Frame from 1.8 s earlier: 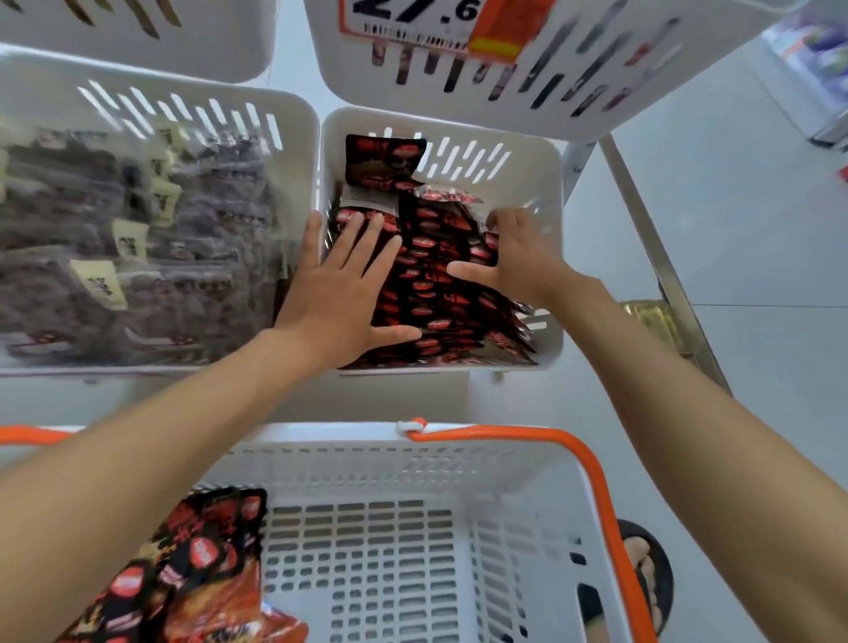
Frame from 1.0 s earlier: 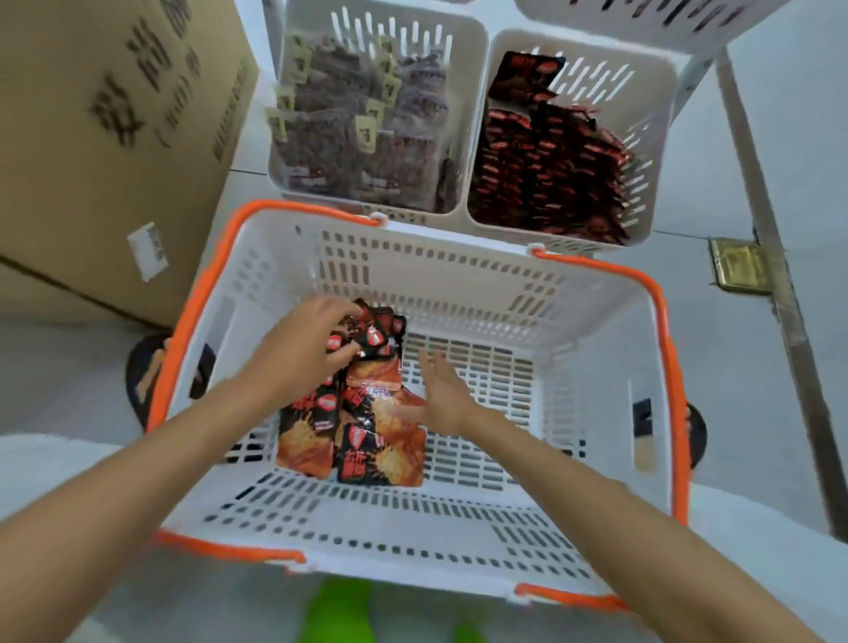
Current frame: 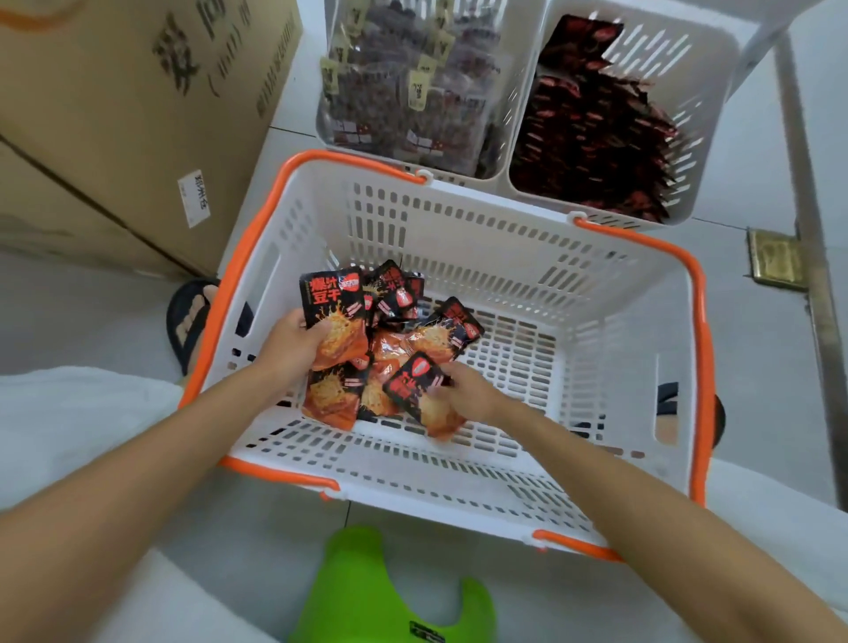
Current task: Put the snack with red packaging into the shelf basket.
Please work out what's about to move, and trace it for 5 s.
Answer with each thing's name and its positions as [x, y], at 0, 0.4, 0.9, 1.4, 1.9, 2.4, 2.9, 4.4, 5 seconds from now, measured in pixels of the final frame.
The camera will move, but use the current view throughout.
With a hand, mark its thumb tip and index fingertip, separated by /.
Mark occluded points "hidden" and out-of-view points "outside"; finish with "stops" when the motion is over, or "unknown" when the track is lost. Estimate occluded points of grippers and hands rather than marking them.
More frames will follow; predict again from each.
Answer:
bunch of red-and-black snack packets: [337, 318] [389, 311] [378, 306] [557, 240] [706, 88] [647, 86] [667, 64] stops
bunch of red-and-black snack packets: hidden hidden hidden hidden hidden hidden hidden [438, 310] [447, 335]
left hand: [329, 318]/[334, 315] [387, 326]/[379, 305] [378, 312]/[376, 283] [540, 291]/[566, 233] [581, 165]/[587, 76] [581, 167]/[571, 82] [476, 197]/[481, 162] [375, 356]/[357, 305] [382, 367]/[370, 349]
right hand: [431, 392]/[431, 398] [446, 297]/[463, 284] [474, 311]/[480, 296] [591, 250]/[630, 139] [709, 89]/[728, 69] [635, 80]/[647, 79] [510, 241]/[508, 218] [443, 322]/[440, 309] [450, 344]/[447, 336]

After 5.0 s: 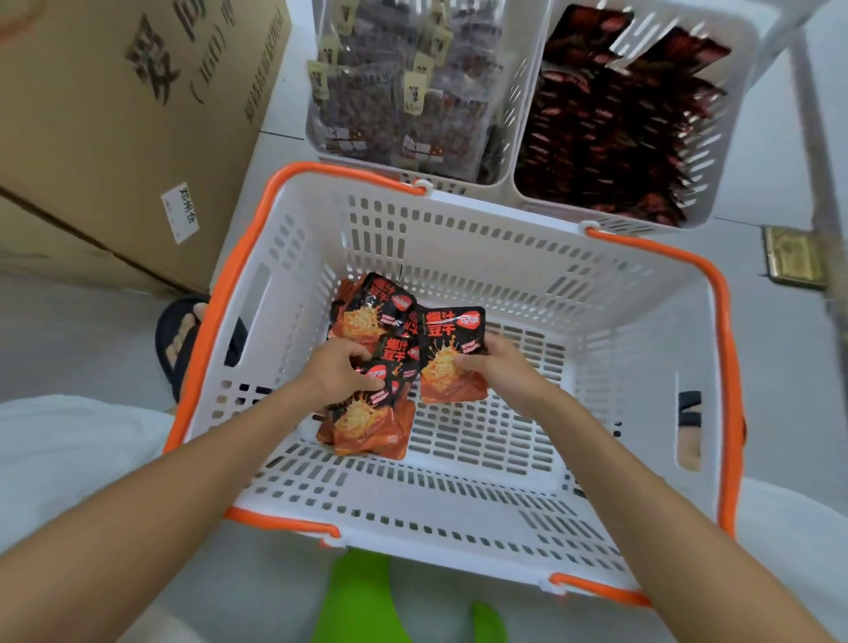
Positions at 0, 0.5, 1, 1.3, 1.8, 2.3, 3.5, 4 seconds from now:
bunch of red-and-black snack packets: [452, 354] [465, 321] [482, 326] [495, 304] [639, 112] [572, 105] [573, 113] [573, 113]
left hand: [383, 385]/[370, 366] [434, 276]/[414, 258] [484, 356]/[493, 299] [506, 316]/[484, 252] [574, 162]/[538, 69] [549, 180]/[531, 85] [353, 343]/[340, 293] [358, 358]/[327, 302]
right hand: [455, 361]/[451, 353] [445, 337]/[458, 299] [478, 262]/[522, 221] [507, 245]/[548, 201] [633, 84]/[648, 85] [548, 130]/[584, 72] [388, 349]/[419, 303] [369, 325]/[383, 312]

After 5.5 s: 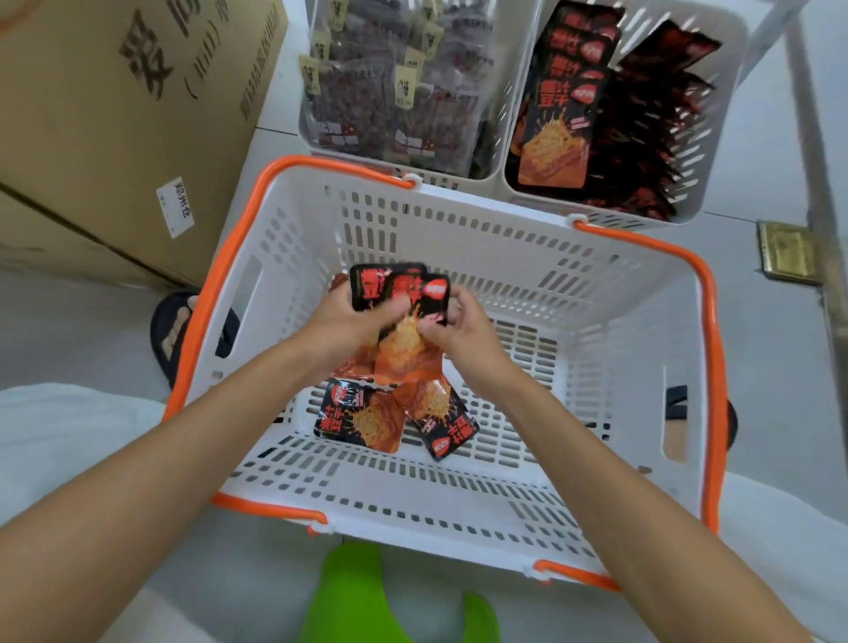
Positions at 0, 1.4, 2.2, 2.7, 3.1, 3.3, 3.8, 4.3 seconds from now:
bunch of red-and-black snack packets: [563, 109] [563, 109] [560, 104] [562, 103] [560, 91] stops
bunch of red-and-black snack packets: [401, 322] [449, 260] [615, 105] [615, 105] [621, 103] stops
bunch of red-and-black snack packets: [360, 415] [360, 415] [360, 415] [360, 415] [360, 415] [360, 415] [359, 417] [468, 332]
left hand: [404, 292]/[396, 289] [446, 261]/[443, 228] [567, 186]/[577, 81] [565, 189]/[574, 84] [577, 181]/[574, 85] [508, 227]/[500, 140] [337, 384]/[328, 309] [371, 352]/[366, 282]
right hand: [418, 323]/[426, 294] [459, 232]/[504, 204] [600, 101]/[674, 64] [594, 136]/[656, 88] [612, 150]/[659, 102] [548, 216]/[565, 164] [382, 443]/[390, 393] [481, 364]/[483, 343]

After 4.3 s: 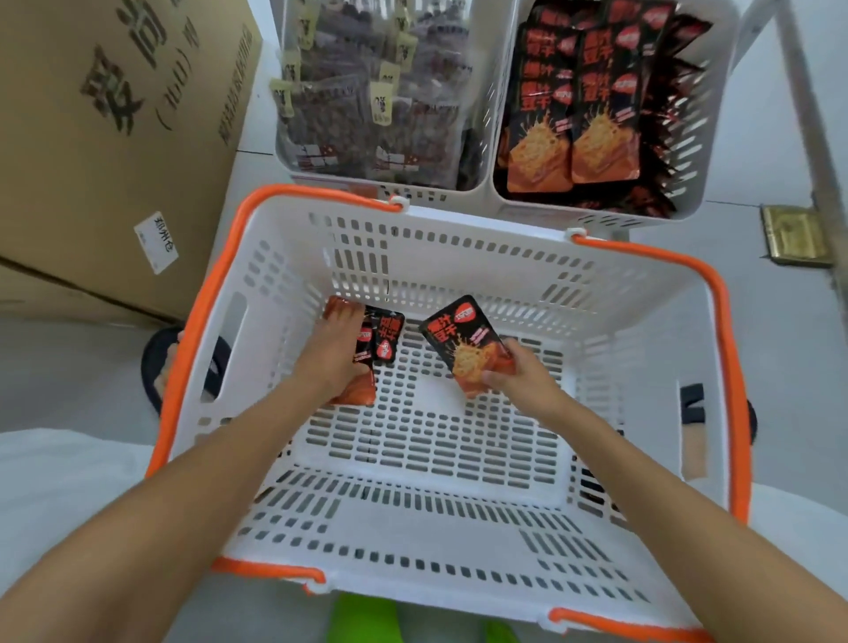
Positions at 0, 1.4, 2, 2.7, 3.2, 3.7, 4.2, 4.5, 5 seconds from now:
bunch of red-and-black snack packets: [468, 345] [566, 215] [711, 167] [659, 138] [652, 166] [657, 163] [659, 153] stops
left hand: [369, 374]/[358, 302] [548, 174]/[529, 178] [601, 157]/[614, 79] [615, 192]/[591, 106] [604, 194]/[594, 102] [610, 209]/[603, 104] [591, 188]/[592, 95] [603, 198]/[597, 105] [585, 197]/[621, 99]
right hand: [483, 379]/[483, 357] [581, 233]/[592, 211] [717, 172]/[747, 157] [642, 183]/[679, 112] [644, 209]/[650, 139] [635, 211]/[653, 156] [625, 191]/[647, 132] [630, 188]/[654, 131] [627, 194]/[655, 138]

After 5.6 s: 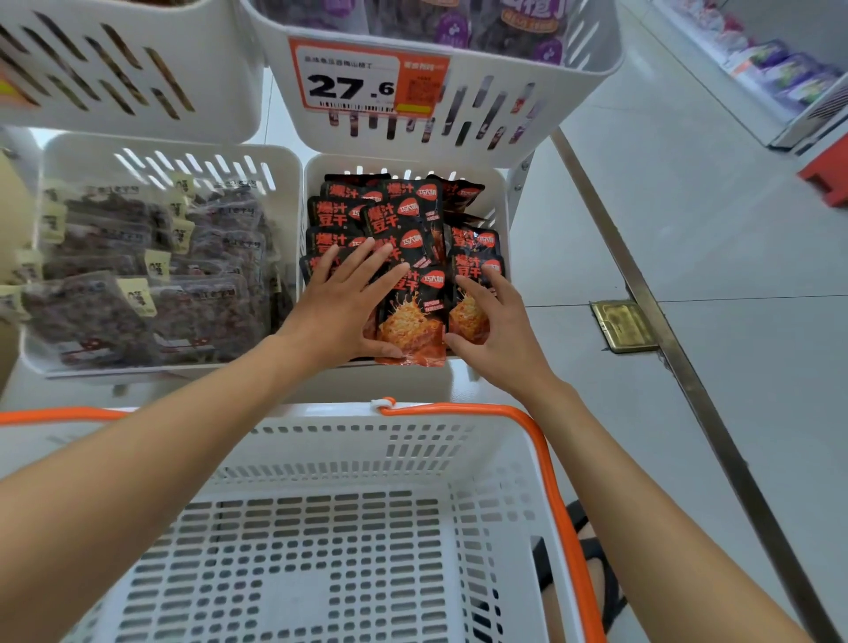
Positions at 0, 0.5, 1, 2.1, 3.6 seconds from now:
bunch of red-and-black snack packets: [404, 259] [400, 236] [402, 260] stops
bunch of red-and-black snack packets: [474, 289] [453, 284] [464, 297] [465, 287] [470, 275]
left hand: [403, 353]/[400, 259] [416, 320]/[406, 223] [394, 333]/[415, 281] [385, 346]/[376, 262] [415, 323]/[390, 235]
right hand: [445, 334]/[459, 277] [460, 273]/[473, 239] [469, 328]/[462, 268] [425, 355]/[433, 278] [435, 279]/[451, 230]

